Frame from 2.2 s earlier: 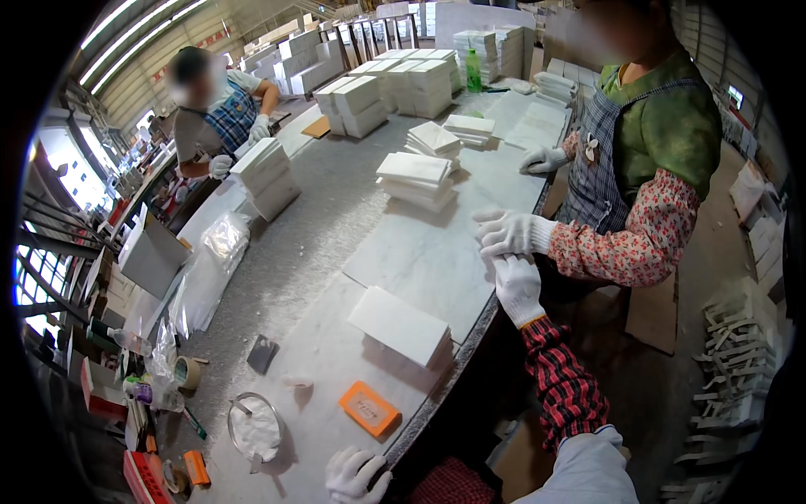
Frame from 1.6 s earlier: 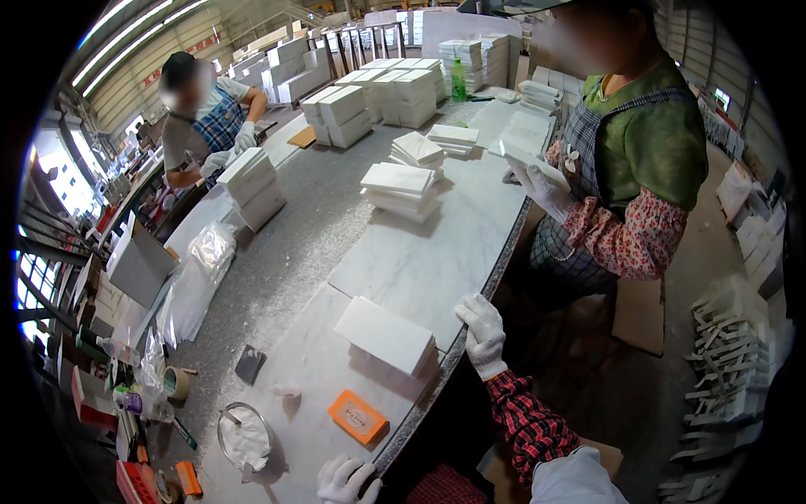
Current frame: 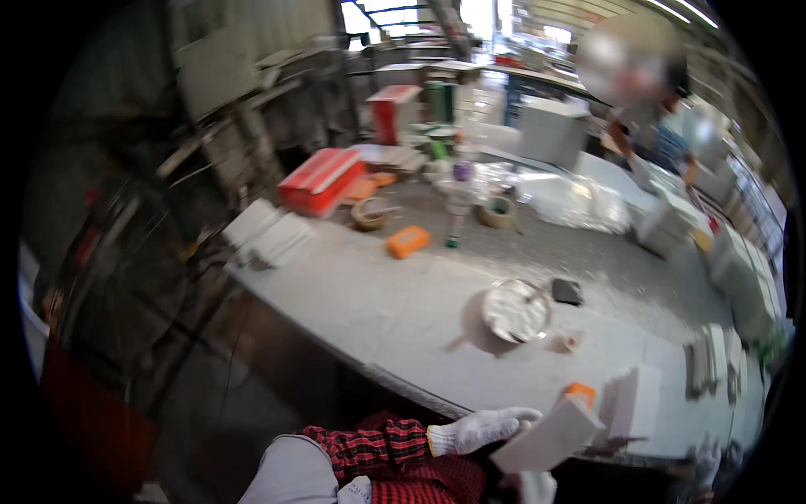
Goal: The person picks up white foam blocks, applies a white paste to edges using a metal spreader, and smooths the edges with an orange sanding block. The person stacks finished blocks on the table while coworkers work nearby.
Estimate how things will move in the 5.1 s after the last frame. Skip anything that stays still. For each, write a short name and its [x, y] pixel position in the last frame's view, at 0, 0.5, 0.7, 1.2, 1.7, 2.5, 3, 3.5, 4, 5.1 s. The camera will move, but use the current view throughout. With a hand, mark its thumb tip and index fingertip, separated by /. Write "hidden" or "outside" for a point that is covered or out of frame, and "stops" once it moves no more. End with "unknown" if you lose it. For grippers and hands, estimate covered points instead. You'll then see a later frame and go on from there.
white rectangular block: [550, 436] [259, 252] [253, 249] [264, 250] [265, 245] hidden hidden hidden hidden hidden
left hand: [513, 432]/[527, 417] [260, 250]/[255, 235] [257, 243]/[255, 230] [260, 279]/[258, 255] [289, 289]/[291, 270] [359, 309]/[371, 306] [359, 332]/[379, 324] [310, 455]/[323, 457] outside outside
right hand: [524, 470]/[512, 468] [441, 400]/[441, 398] [436, 401]/[439, 400] [431, 409]/[437, 408] [438, 399]/[434, 400] [337, 317]/[342, 311] [270, 406]/[283, 402] outside outside unknown

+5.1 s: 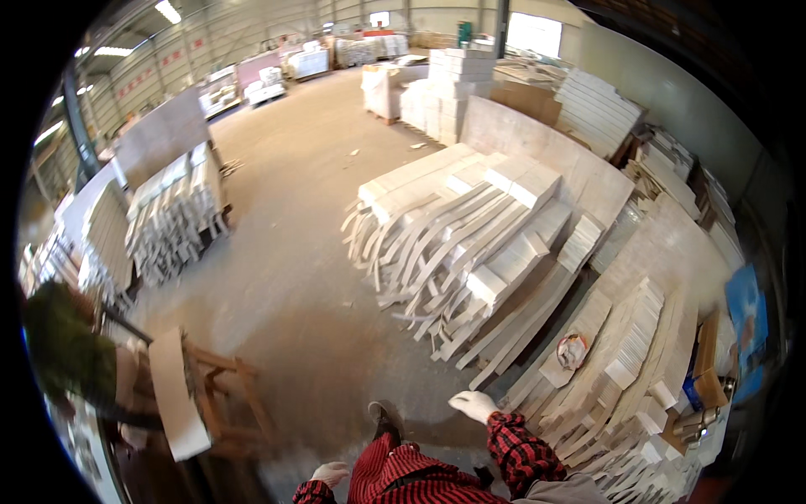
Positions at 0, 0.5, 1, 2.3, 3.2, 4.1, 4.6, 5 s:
stack of white blocks: hidden hidden hidden [517, 195] [493, 217] stops
left hand: [350, 472]/[347, 466] [374, 316]/[375, 313] [455, 239]/[459, 225] [477, 219]/[477, 212] [477, 207]/[481, 197] [496, 189]/[505, 175] [489, 185]/[501, 178] [480, 185]/[489, 177]
right hand: [451, 402]/[453, 401] [482, 400]/[496, 408] [503, 241]/[525, 235] [517, 205]/[523, 189] [489, 224]/[502, 212] stops

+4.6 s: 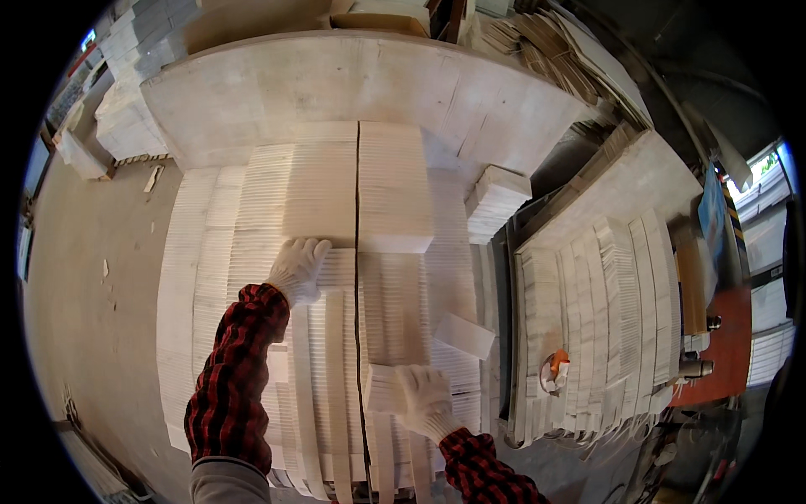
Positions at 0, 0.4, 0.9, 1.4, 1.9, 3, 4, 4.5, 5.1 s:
stack of white blocks: [392, 388] [393, 389] [407, 434] outside outside outside hidden hidden hidden
stack of white blocks: [327, 266] [316, 291] outside outside outside outside hidden hidden hidden
left hand: [315, 283]/[324, 245] [305, 315]/[303, 275] outside outside outside outside unknown
right hand: [399, 402]/[400, 369] [399, 404]/[399, 368] [393, 434]/[405, 399] outside outside outside unknown

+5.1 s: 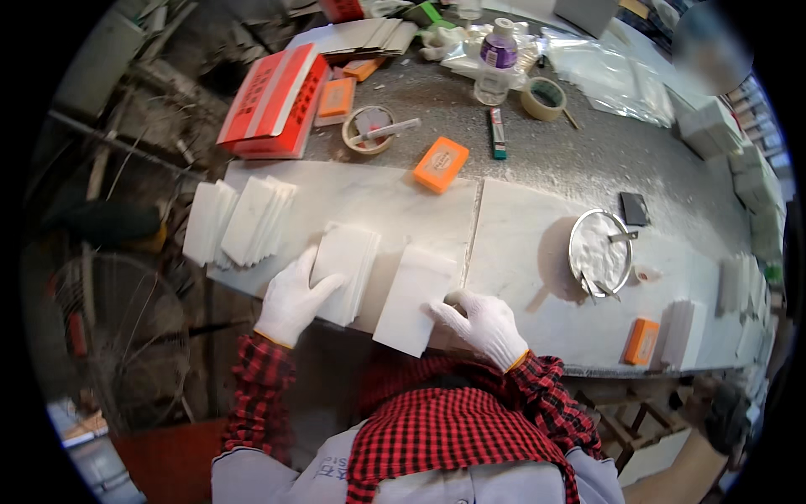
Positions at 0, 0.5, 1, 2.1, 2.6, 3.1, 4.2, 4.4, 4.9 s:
white rectangular block: hidden [417, 299] [479, 345] [459, 356] [238, 247] [253, 221] stops
left hand: [338, 281]/[313, 253] [424, 330]/[379, 290] [456, 366]/[449, 328] [451, 384]/[439, 354] [253, 268]/[212, 230] [313, 287]/[275, 245] [513, 393]/[545, 345] [515, 376]/[500, 317] [502, 349]/[499, 321]
right hand: [431, 309]/[448, 308] [477, 333]/[473, 321] [499, 333]/[483, 321] [480, 373]/[474, 338] [518, 325]/[525, 309] [521, 326]/[528, 314] [570, 345]/[547, 324] [573, 343]/[551, 323] [559, 355]/[563, 324]

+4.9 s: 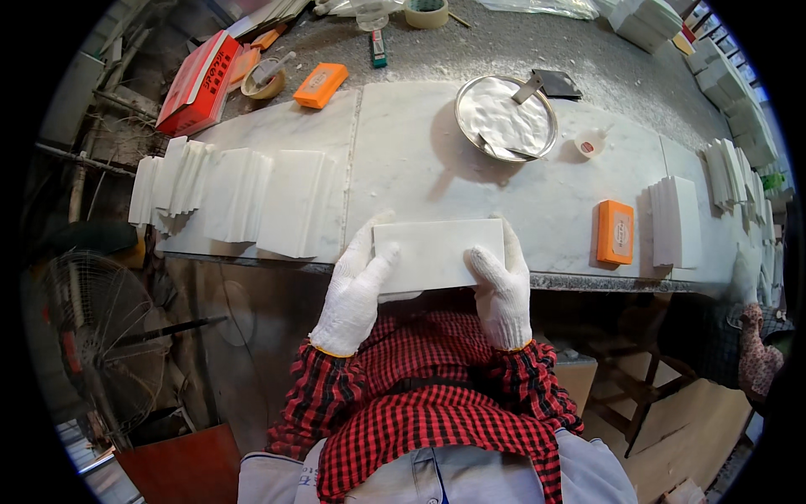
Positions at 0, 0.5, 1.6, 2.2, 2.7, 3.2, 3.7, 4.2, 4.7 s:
white rectangular block: [438, 255] [451, 260] [440, 280] [510, 269] [520, 278] [565, 268] [668, 253] [688, 219] [690, 220]
white rectangular block: hidden hidden hidden hidden hidden hidden [333, 211] [384, 232] [404, 234]
left hand: [389, 242]/[392, 218] [383, 219]/[416, 222] [394, 217]/[432, 233] [315, 207]/[299, 178] [310, 218]/[280, 182] [305, 222]/[276, 183] [339, 243]/[308, 193] [385, 249]/[362, 208] [390, 234]/[396, 211]
right hand: [478, 248]/[488, 218] [523, 237]/[490, 232] [455, 326]/[477, 260] [557, 284]/[483, 270] [559, 297]/[492, 280] [595, 312]/[550, 268] [653, 283]/[671, 263] [675, 237]/[698, 223] [600, 274]/[623, 257]

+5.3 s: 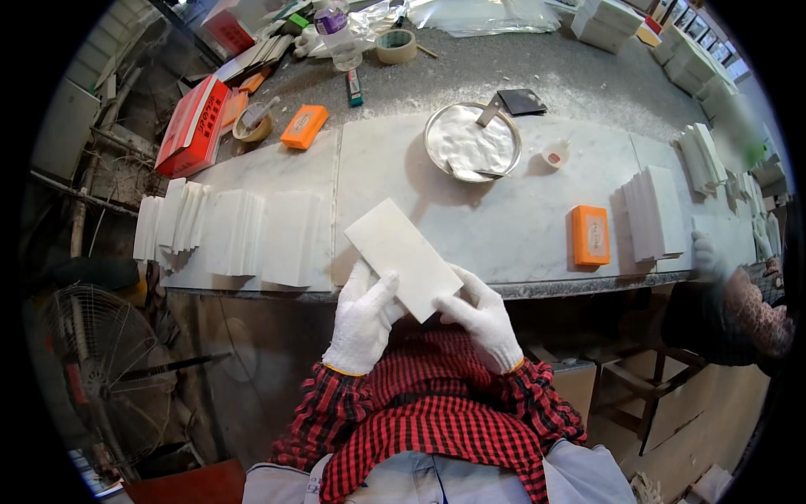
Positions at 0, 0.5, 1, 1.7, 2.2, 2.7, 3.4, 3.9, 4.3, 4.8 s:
white rectangular block: [403, 258] [405, 263] [409, 264] [461, 275] [534, 270] [682, 221] [668, 214] stops
white rectangular block: hidden hidden hidden [289, 224] [282, 231] [377, 285] [381, 259] [360, 269] [378, 273] [432, 280]
left hand: [392, 272]/[391, 246] [404, 286]/[395, 252] [392, 281]/[401, 264] [304, 258]/[266, 219] [303, 257]/[254, 224] [376, 300]/[381, 269] [311, 257]/[382, 231] [300, 276]/[364, 248] [316, 281]/[384, 257] [336, 284]/[329, 258]
right hand: [444, 292]/[439, 266] [426, 322]/[449, 266] [412, 325]/[449, 255] [513, 283]/[444, 270] [567, 298]/[526, 262] [661, 250]/[690, 224] [544, 288]/[571, 245] [388, 337]/[408, 268] [380, 331]/[417, 258] [469, 265]/[403, 268]

